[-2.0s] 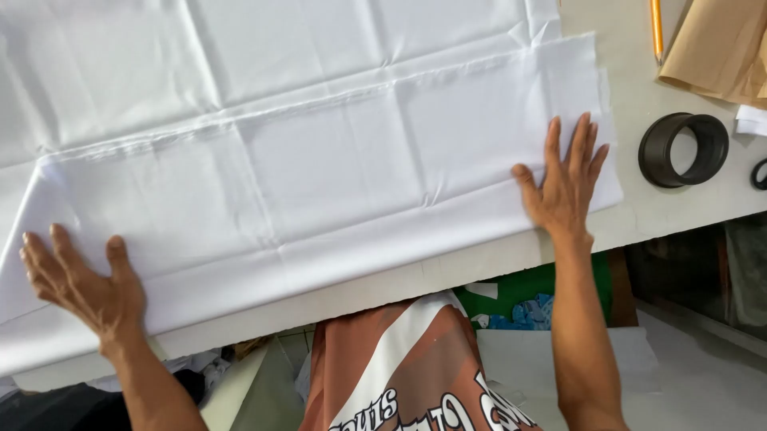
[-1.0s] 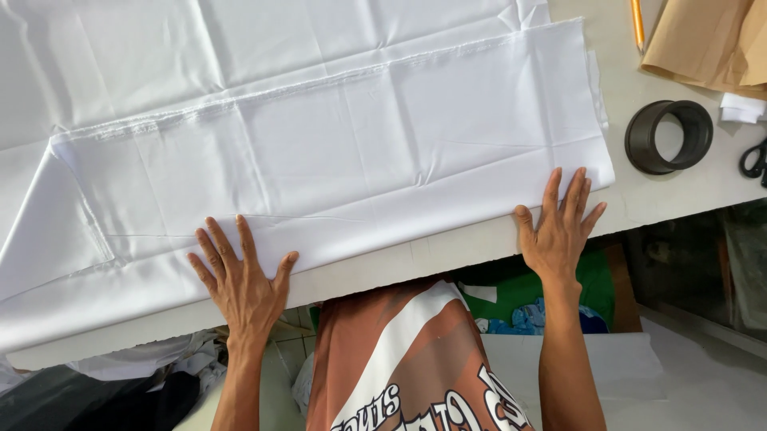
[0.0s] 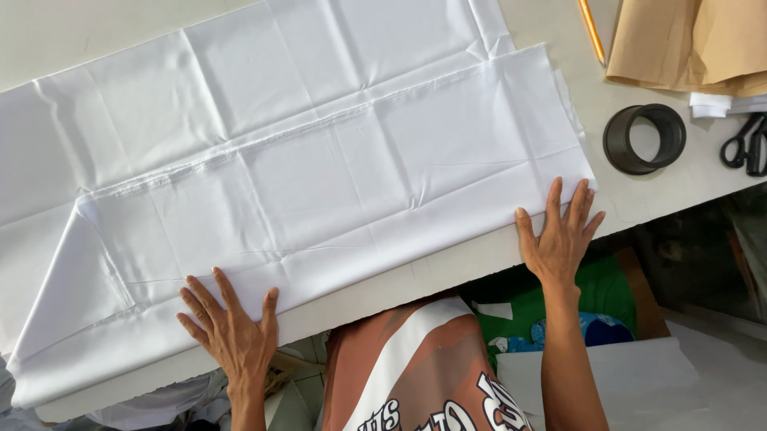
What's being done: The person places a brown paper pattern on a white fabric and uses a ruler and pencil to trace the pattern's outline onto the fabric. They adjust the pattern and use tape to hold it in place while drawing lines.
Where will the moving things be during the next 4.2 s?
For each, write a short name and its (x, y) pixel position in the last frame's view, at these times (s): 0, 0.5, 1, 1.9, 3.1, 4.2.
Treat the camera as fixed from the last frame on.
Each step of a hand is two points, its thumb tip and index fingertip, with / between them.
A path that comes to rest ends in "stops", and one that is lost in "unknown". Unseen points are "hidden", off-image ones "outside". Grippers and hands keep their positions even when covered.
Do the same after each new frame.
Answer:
large black ring weight: (644, 139) (644, 139) (644, 139) (644, 139) (644, 139) (478, 159)
left hand: (274, 293)/(212, 269) (308, 277)/(239, 247) (459, 236)/(436, 203) (336, 276)/(283, 251) (276, 254)/(220, 241) (221, 266)/(212, 247)
right hand: (520, 212)/(558, 179) (535, 215)/(573, 177) (458, 242)/(457, 198) (474, 224)/(473, 185) (543, 191)/(566, 156) (454, 190)/(494, 130)

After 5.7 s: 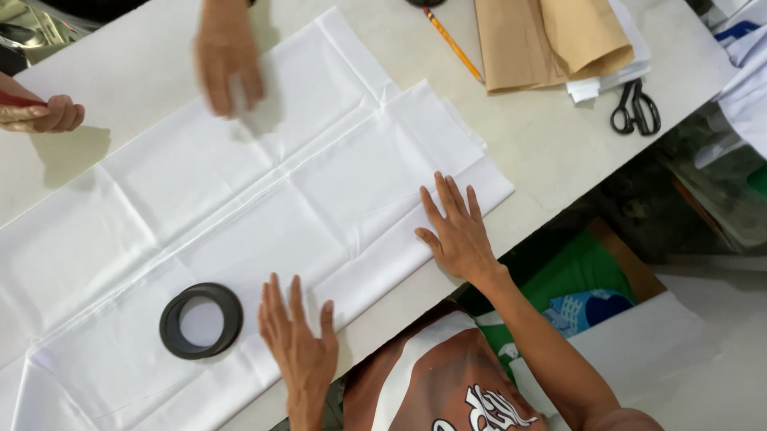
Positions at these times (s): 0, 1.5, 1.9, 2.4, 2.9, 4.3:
brown paper pattern: (545, 40) (545, 40) outside (634, 19) (458, 37) (189, 217)
left hand: (328, 303)/(294, 275) (498, 215)/(496, 206) (590, 89)/(547, 76) outside/(651, 5) (516, 95)/(493, 91) unknown
right hand: (416, 231)/(422, 189) (629, 36)/outside outside (731, 43)/(724, 44) (633, 67)/(630, 54) (333, 172)/(343, 180)

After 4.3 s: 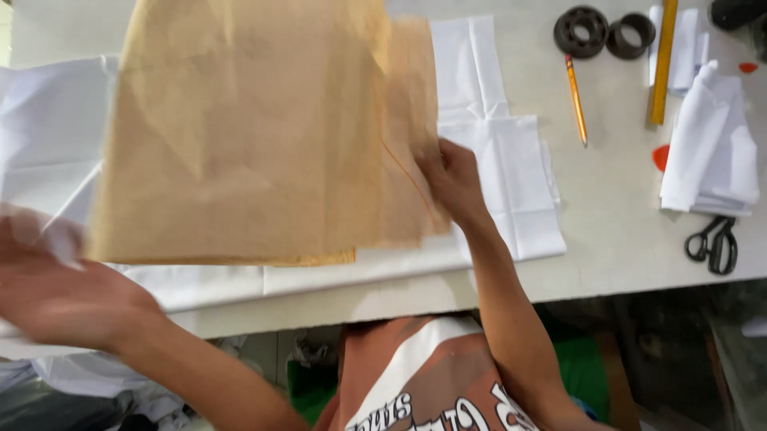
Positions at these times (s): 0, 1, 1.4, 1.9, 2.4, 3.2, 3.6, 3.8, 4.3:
brown paper pattern: (270, 132) (373, 205) (387, 215) (319, 213) (344, 199) (342, 203) (346, 202) (352, 207) (364, 199)
right hand: (417, 153)/(421, 165) (476, 218)/(506, 236) (493, 219)/(526, 241) (498, 207)/(526, 229) (494, 202)/(526, 223) (501, 227)/(520, 214) (521, 246)/(526, 252) (513, 252)/(525, 256) (523, 253)/(529, 263)

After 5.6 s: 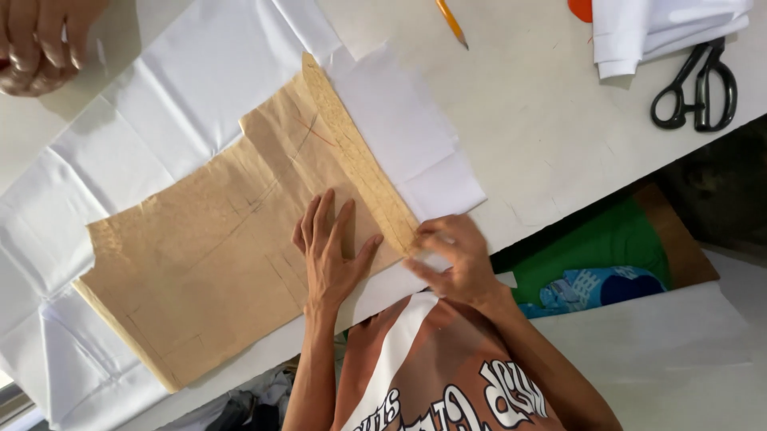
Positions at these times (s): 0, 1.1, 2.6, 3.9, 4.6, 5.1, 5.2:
brown paper pattern: (246, 233) (294, 208) (269, 225) (266, 224) (277, 213) (288, 208) (287, 210)
left hand: (380, 238)/(352, 204) (389, 233)/(358, 203) (395, 238)/(372, 204) (420, 217)/(389, 172) (424, 212)/(395, 167) (442, 218)/(396, 165) (442, 218)/(395, 165)
right hand: (406, 250)/(418, 244) (426, 146)/(448, 127) (454, 200)/(469, 203) (459, 202)/(473, 210) (452, 228)/(446, 223) (469, 208)/(471, 204) (471, 208)/(474, 203)

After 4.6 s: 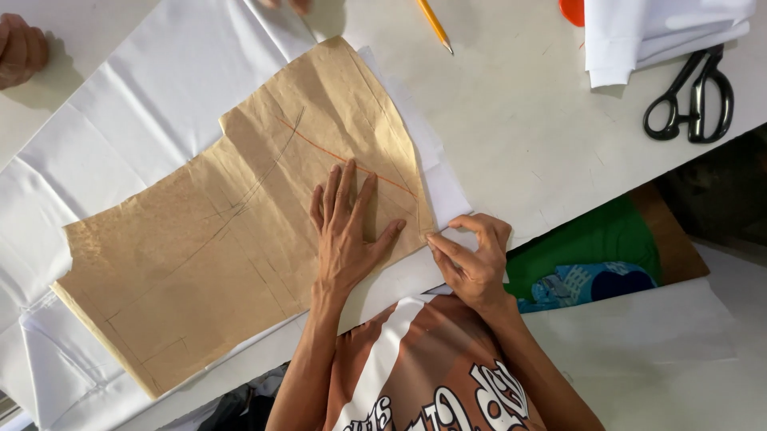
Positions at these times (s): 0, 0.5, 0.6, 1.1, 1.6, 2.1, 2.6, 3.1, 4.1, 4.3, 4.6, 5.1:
brown paper pattern: (252, 227) (261, 223) (261, 225) (255, 229) (260, 224) (259, 216) (258, 219) (249, 235) (267, 221) (263, 228) (264, 231) (270, 228)
left hand: (406, 224)/(376, 176) (425, 230)/(377, 175) (425, 229)/(376, 175) (423, 225)/(373, 172) (428, 220)/(398, 174) (429, 221)/(396, 174) (429, 223)/(391, 173) (422, 226)/(382, 178) (192, 333)/(170, 342) (148, 389)/(178, 396) (162, 381)/(188, 389) (174, 377)/(192, 383)
right hand: (435, 240)/(428, 236) (453, 220)/(455, 217) (455, 220)/(457, 215) (457, 217)/(458, 214) (453, 216)/(459, 213) (458, 217)/(460, 210) (455, 215)/(458, 206) (436, 216)/(430, 214) (435, 217)/(389, 220) (435, 221)/(385, 214) (434, 220)/(376, 227) (433, 219)/(377, 226)

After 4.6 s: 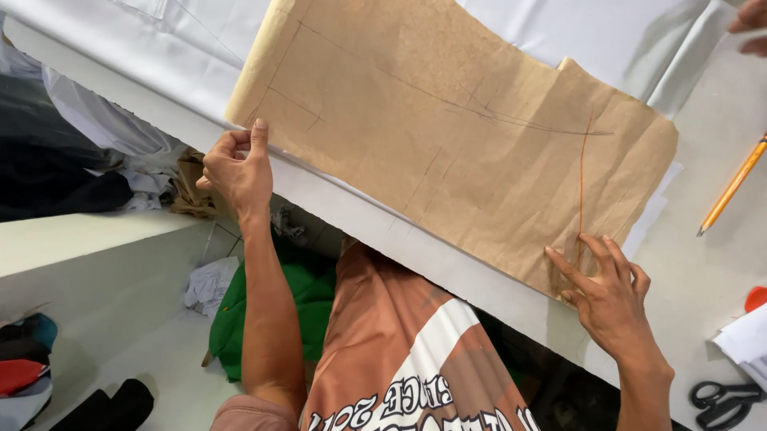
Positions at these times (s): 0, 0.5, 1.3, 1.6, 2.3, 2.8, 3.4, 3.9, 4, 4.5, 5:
brown paper pattern: (448, 139) (449, 142) (449, 141) (438, 135) (438, 137) (436, 125) stops
small black ring weight: hidden hidden hidden hidden hidden hidden hidden outside outside outside (532, 199)
left hand: (264, 118)/(261, 149) (261, 125)/(261, 147) (267, 131)/(264, 149) (376, 131)/(372, 132) (519, 219)/(527, 177) (519, 235)/(536, 175) (524, 245)/(546, 181) (535, 249)/(556, 182) (538, 247)/(559, 183) (530, 244)/(551, 162) (516, 242)/(541, 156)
right hand: (575, 294)/(550, 253) (575, 293)/(550, 254) (575, 293)/(549, 254) (575, 296)/(550, 255) (584, 289)/(553, 253) (588, 291)/(556, 253) (579, 295)/(572, 270) outside outside outside (541, 228)/(530, 220)

